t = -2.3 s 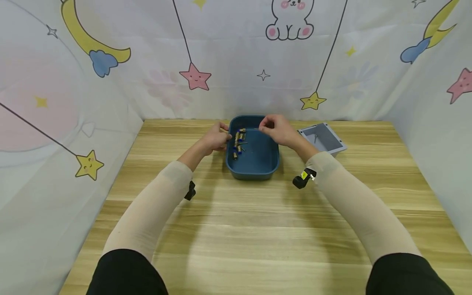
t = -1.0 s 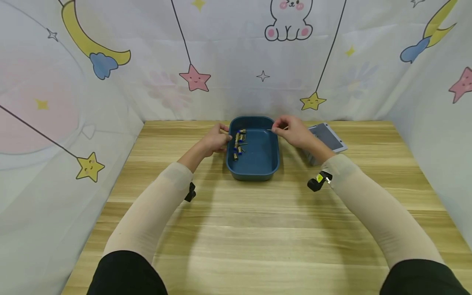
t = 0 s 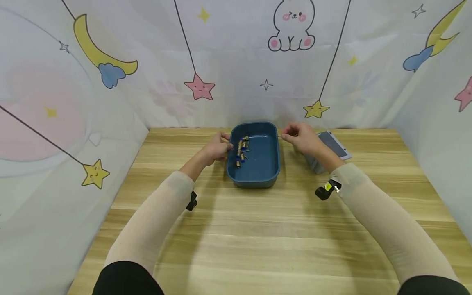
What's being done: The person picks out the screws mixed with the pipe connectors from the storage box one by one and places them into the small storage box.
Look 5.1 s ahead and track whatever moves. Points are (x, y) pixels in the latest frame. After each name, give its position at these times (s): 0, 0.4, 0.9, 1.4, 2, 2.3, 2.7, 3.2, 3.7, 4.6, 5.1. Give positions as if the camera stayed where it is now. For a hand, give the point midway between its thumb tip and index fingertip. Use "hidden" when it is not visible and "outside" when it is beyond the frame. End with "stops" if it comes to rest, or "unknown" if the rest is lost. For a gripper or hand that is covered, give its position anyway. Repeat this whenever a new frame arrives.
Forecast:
small metal screw: (280, 137) (283, 136) (288, 136) (292, 135) (295, 135) (298, 134) (301, 133) (306, 132) (311, 130) (319, 129) (324, 131)
right hand: (277, 136) (280, 136) (284, 135) (288, 134) (291, 134) (294, 133) (296, 133) (302, 131) (308, 129) (315, 129) (320, 130)

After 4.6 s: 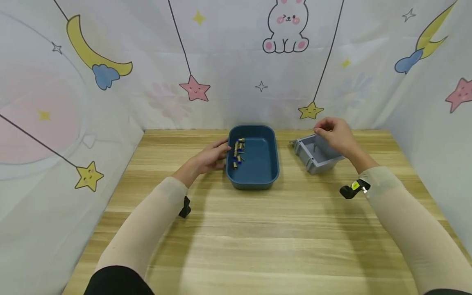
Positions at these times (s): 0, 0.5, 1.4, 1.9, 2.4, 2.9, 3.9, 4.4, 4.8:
small metal screw: (313, 130) (318, 132) (322, 135) (323, 137) (322, 137) (317, 158) stops
right hand: (310, 130) (314, 131) (317, 134) (318, 135) (316, 135) (313, 135) (299, 133) (292, 133) (288, 135)

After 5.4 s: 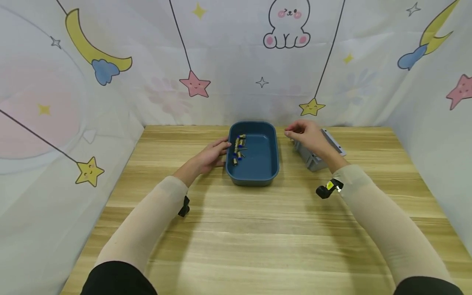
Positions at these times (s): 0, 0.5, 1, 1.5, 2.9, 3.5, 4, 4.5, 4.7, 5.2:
right hand: (281, 132) (271, 133) (261, 136) (257, 139) (245, 138) (239, 140) (236, 143) (237, 145) (238, 147) (238, 150)

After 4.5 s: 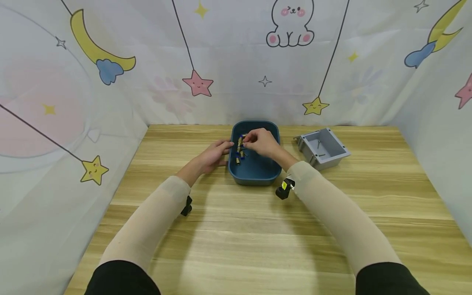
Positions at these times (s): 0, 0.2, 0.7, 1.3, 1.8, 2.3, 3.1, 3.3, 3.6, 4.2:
right hand: (240, 144) (241, 146) (241, 149) (241, 154) stops

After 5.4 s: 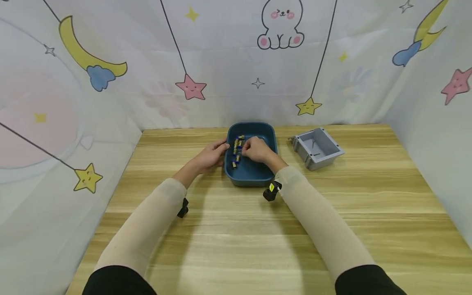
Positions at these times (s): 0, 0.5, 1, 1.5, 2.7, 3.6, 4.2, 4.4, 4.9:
small metal screw: hidden hidden hidden hidden (240, 150) (249, 148) (256, 147) (258, 146) (261, 145)
right hand: (240, 154) (239, 154) (237, 153) (236, 152) (240, 150) (251, 149) (255, 149) (257, 147) (260, 146)

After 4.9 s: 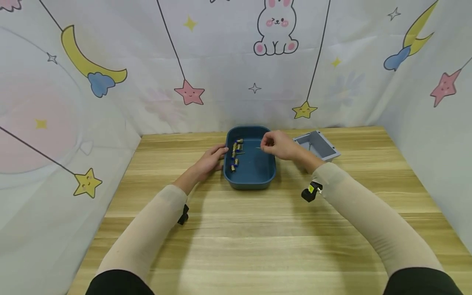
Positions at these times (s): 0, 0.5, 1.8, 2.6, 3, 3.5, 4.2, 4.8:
small metal screw: (259, 147) (265, 143) (285, 144) (295, 143) (299, 143) (304, 142) (310, 142) (312, 143)
right hand: (258, 148) (264, 144) (281, 142) (290, 140) (292, 140) (297, 139) (306, 140) (306, 140)

